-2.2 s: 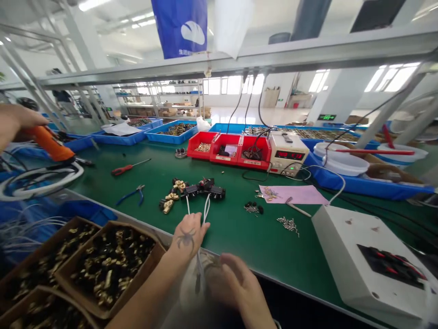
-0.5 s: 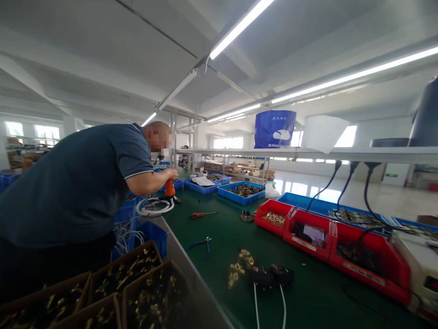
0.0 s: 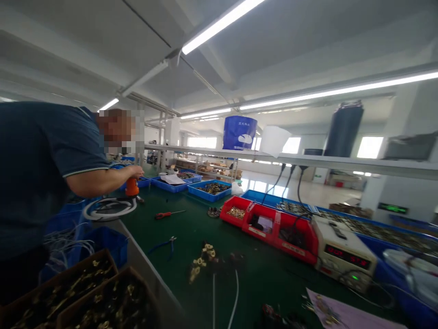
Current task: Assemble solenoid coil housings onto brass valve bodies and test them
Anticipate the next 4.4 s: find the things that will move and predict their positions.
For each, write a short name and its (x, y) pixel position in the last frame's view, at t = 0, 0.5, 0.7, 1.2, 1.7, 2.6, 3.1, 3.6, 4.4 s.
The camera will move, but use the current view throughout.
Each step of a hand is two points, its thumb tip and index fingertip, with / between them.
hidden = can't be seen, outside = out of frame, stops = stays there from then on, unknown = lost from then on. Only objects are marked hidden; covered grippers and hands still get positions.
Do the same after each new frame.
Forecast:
black coil housing with white cable: (275, 317) (275, 317) (275, 317) (275, 317) (275, 317) (275, 317) (275, 317) (275, 317) outside

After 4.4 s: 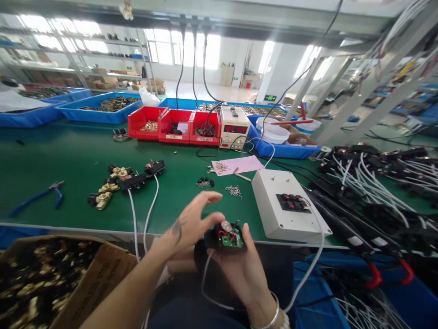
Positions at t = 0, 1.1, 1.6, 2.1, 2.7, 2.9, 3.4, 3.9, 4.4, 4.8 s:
black coil housing with white cable: (227, 238) (233, 275) (238, 275) (234, 276) (229, 280) (232, 270) (247, 251) (244, 265) (255, 277) (248, 283)
left hand: (219, 207)/(214, 195) (236, 277)/(227, 274) (217, 261)/(226, 255) (220, 289)/(231, 287) (228, 288)/(227, 279) (248, 297)/(237, 262) (214, 195)/(215, 190) (211, 199)/(208, 196) (249, 262)/(249, 274) (237, 287)/(251, 289)
right hand: (243, 222)/(221, 223) (269, 259)/(230, 242) (262, 255)/(228, 246) (259, 255)/(223, 246) (243, 253)/(213, 250) (249, 246)/(220, 243) (266, 233)/(238, 234) (270, 244)/(235, 242) (275, 256)/(243, 255) (270, 264)/(236, 251)

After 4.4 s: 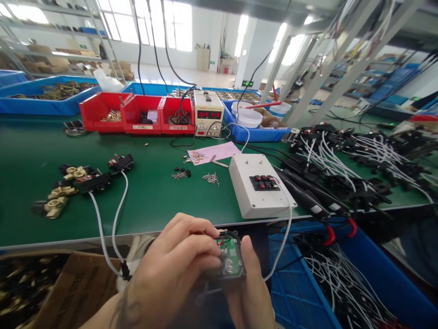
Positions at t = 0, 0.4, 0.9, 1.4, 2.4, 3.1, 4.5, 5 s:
black coil housing with white cable: (227, 256) (220, 263) (224, 259) (221, 258) (204, 219) stops
black electric screwdriver: (306, 198) (306, 198) (306, 198) (306, 198) (344, 172) hidden (258, 171) (258, 173)
left hand: (213, 244)/(214, 256) (203, 271)/(218, 269) (191, 278)/(219, 259) (214, 288)/(213, 237) (209, 224)/(206, 207) (214, 227)/(210, 208) stops
right hand: (242, 234)/(215, 238) (237, 242)/(208, 235) (239, 235)/(204, 233) (222, 239)/(208, 229) (427, 152)/(411, 156) unknown

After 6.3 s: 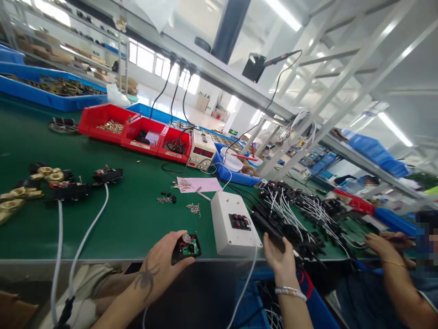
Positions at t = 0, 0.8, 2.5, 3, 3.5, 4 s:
black coil housing with white cable: (187, 247) (162, 257) (174, 224) stops
brass valve body with black top: (8, 210) hidden (15, 214) (196, 292) (201, 294) (210, 272)
left hand: (191, 252)/(187, 233) (151, 242)/(190, 248) (52, 206)/(30, 194) (190, 317)/(201, 261) (183, 237)/(181, 229) (186, 186)/(183, 182)
right hand: (280, 224)/(273, 228) (232, 186)/(227, 198) (203, 240)/(197, 232) outside/(171, 275) outside/(187, 278) (209, 302)/(195, 265)

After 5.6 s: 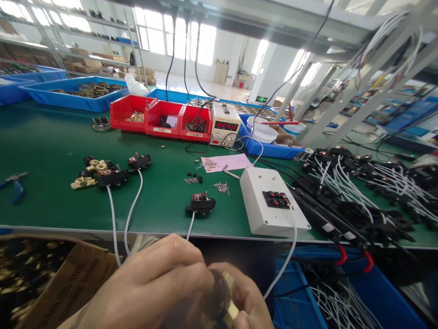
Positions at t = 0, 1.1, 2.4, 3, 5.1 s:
brass valve body with black top: (220, 296) (219, 288) (141, 253) (143, 265) (160, 288)
small brass valve stem: hidden hidden (140, 253) (142, 265) hidden
left hand: (204, 300)/(210, 306) (190, 298)/(208, 283) (155, 260)/(152, 233) (156, 279)/(155, 241) (169, 290)/(174, 258)
right hand: outside/(208, 293) (210, 327)/(203, 264) (225, 168)/(230, 163) (218, 169)/(223, 164) unknown

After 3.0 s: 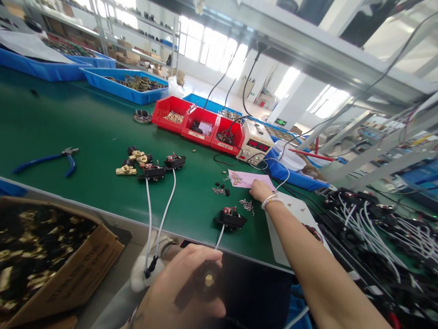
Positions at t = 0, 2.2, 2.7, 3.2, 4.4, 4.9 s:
brass valve body with black top: (208, 280) (232, 311) (217, 289) (206, 288) (191, 220) (191, 220)
small metal rod tool: hidden hidden (265, 190) (255, 189) (270, 194) (270, 194)
blue-handled cutting pliers: (58, 159) (58, 159) (58, 159) (58, 159) (46, 159) (256, 262)
small brass valve stem: (209, 280) hidden (217, 288) (207, 288) (192, 217) (192, 217)
left hand: (227, 300)/(222, 258) (249, 318)/(244, 282) (243, 325)/(236, 275) (234, 309)/(224, 267) (16, 142)/(30, 159) (213, 255)/(216, 249)

